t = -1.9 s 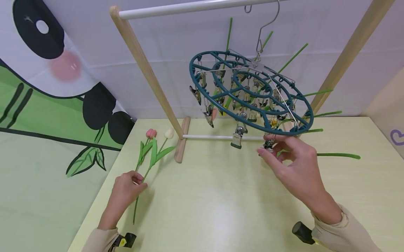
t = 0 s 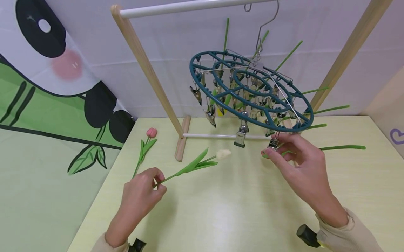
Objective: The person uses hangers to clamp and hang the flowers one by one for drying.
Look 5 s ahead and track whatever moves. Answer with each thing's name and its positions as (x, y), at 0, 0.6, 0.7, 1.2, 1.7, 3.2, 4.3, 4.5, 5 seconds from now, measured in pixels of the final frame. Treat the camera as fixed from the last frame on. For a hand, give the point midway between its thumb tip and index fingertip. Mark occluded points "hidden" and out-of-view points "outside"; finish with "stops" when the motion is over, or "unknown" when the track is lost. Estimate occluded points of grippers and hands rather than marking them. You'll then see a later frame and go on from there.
white tulip: (181, 172) (189, 178) (191, 180) (195, 183) (200, 183) (214, 188) (220, 183) stops
left hand: (157, 182) (160, 182) (161, 182) (166, 179) (171, 175) (196, 175) (204, 178) stops
right hand: (263, 146) (270, 146) (269, 147) (261, 153) (247, 159) (204, 181) (212, 182) stops

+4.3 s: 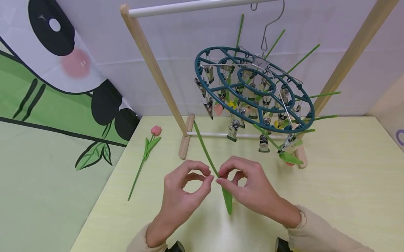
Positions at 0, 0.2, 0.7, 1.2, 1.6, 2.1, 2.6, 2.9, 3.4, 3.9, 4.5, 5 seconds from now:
white tulip: (220, 179) (219, 179) (217, 180) (217, 182) (218, 181) (219, 181) (219, 182) (219, 181) (221, 181) (221, 176) (227, 172) (232, 168)
left hand: (205, 174) (208, 174) (207, 176) (206, 174) (206, 174) (207, 174) (206, 174) (207, 174) (210, 173) (209, 168) (214, 163) (220, 159)
right hand: (212, 178) (211, 180) (213, 181) (232, 162) (246, 154) (266, 154) (273, 139) (278, 139) (275, 141) (272, 142) (272, 145) (270, 147)

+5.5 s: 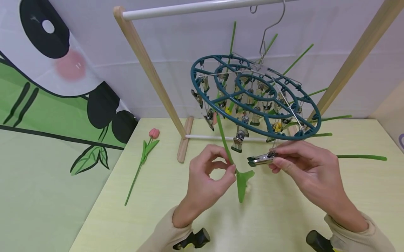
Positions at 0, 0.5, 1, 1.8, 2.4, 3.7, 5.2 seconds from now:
white tulip: (239, 173) (251, 169) (258, 167) (262, 169) (294, 159) stops
left hand: (226, 163) (236, 156) (240, 153) (246, 160) (247, 162) (204, 166) (164, 164)
right hand: (268, 156) (267, 157) (265, 157) (266, 155) (261, 172) (257, 143) (256, 140)

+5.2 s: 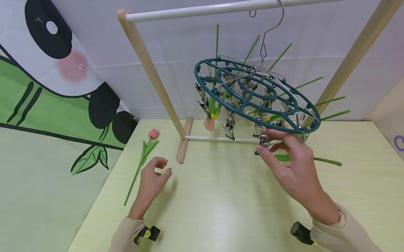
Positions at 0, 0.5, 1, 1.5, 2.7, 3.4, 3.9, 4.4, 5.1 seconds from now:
pink tulip: (142, 162) (142, 162) (140, 161) (141, 162) (148, 170) (159, 173) (169, 174) (180, 179) (195, 195)
left hand: (164, 165) (145, 167) (134, 170) (129, 176) (131, 186) (139, 185) (145, 182) (151, 181) (158, 179)
right hand: (255, 141) (255, 141) (256, 143) (256, 143) (259, 143) (259, 145) (259, 145) (260, 147) (258, 154)

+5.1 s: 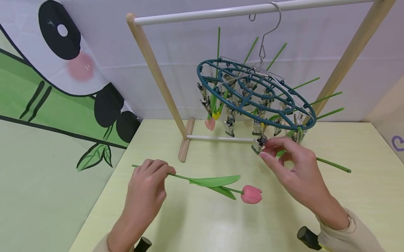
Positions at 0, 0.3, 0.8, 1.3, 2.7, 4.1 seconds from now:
pink tulip: (197, 181) (202, 183) (209, 186) (218, 187) (227, 182) hidden
left hand: (161, 175) (165, 173) (174, 172) (190, 172) (215, 172) unknown
right hand: (257, 151) (253, 157) (236, 164) (216, 173) (217, 177) unknown

